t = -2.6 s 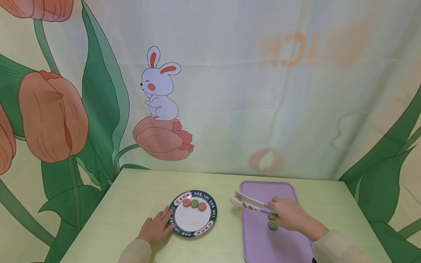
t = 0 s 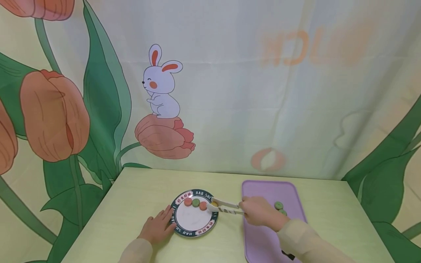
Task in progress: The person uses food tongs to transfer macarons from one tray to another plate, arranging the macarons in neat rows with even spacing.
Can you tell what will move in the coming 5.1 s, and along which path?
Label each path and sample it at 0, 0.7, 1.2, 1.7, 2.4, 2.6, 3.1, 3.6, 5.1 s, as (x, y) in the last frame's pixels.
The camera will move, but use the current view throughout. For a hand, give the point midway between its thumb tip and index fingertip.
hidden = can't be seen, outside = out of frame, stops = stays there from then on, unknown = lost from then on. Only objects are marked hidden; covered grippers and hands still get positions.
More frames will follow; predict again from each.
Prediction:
white food tongs: (230, 208) (226, 208) (224, 207) (225, 206) (231, 202) (232, 202) (240, 204) (245, 206) (266, 207)
right hand: (237, 202) (234, 203) (232, 202) (233, 201) (238, 196) (239, 196) (246, 198) (251, 201) (271, 204)

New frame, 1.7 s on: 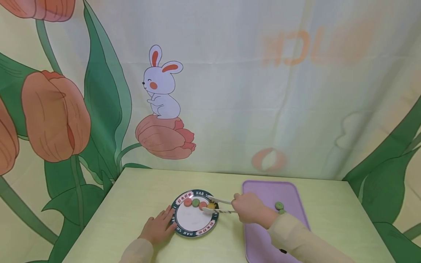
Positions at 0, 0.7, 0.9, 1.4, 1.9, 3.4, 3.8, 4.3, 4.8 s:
white food tongs: (225, 207) (231, 202) (232, 202) (240, 204) (245, 207) (266, 208) (272, 207) (281, 209) (287, 208)
right hand: (233, 201) (238, 197) (239, 196) (246, 198) (252, 202) (271, 205) (279, 207) (286, 208) (291, 209)

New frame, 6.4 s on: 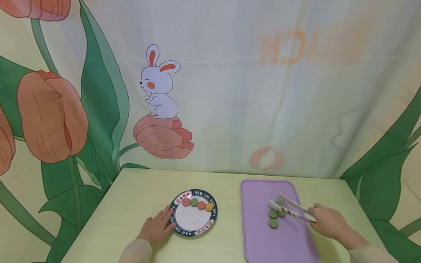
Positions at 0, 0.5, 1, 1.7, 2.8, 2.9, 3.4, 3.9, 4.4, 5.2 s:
white food tongs: (293, 209) (293, 209) (293, 209) (292, 209) (285, 205) (285, 205) (278, 205) (270, 204) (261, 202) (248, 203)
green macaron: (278, 203) (278, 203) (278, 203) (278, 202) (271, 197) (269, 197) (263, 197) (254, 196) (246, 195) (232, 197)
right hand: (295, 211) (294, 212) (294, 212) (294, 212) (289, 207) (288, 206) (282, 206) (276, 204) (268, 202) (255, 202)

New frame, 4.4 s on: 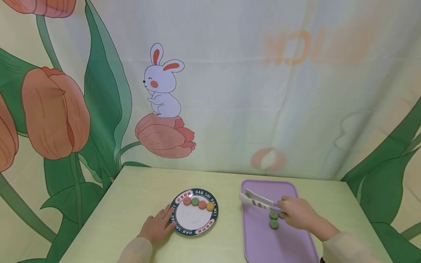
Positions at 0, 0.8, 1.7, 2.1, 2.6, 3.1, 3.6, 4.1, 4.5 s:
white food tongs: (262, 202) (249, 204) (233, 204) (227, 204) (219, 206) (214, 207) (209, 209) (205, 210) (203, 211)
green macaron: (247, 195) (233, 196) (218, 198) (212, 199) (204, 202) (199, 203) (195, 205) (191, 206) (190, 207)
right hand: (269, 203) (256, 202) (243, 203) (237, 203) (231, 203) (226, 204) (222, 205) (217, 207) (215, 208)

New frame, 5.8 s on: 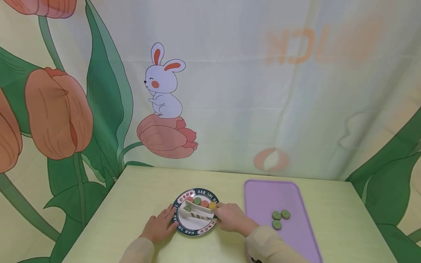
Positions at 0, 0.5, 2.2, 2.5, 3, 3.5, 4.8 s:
white food tongs: (200, 212) (201, 210) (217, 214) (220, 215) (226, 216) (231, 217) (252, 218)
right hand: (213, 207) (213, 205) (230, 208) (234, 209) (239, 209) (243, 211) (262, 215)

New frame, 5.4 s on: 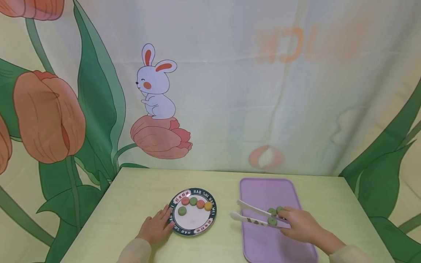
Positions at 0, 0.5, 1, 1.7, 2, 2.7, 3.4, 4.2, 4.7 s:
white food tongs: (261, 217) (270, 219) (278, 222) (284, 223) (287, 224) (293, 226) (294, 226) (294, 224) (293, 222)
right hand: (268, 214) (276, 218) (282, 220) (289, 224) (291, 225) (296, 227) (298, 227) (298, 224) (298, 222)

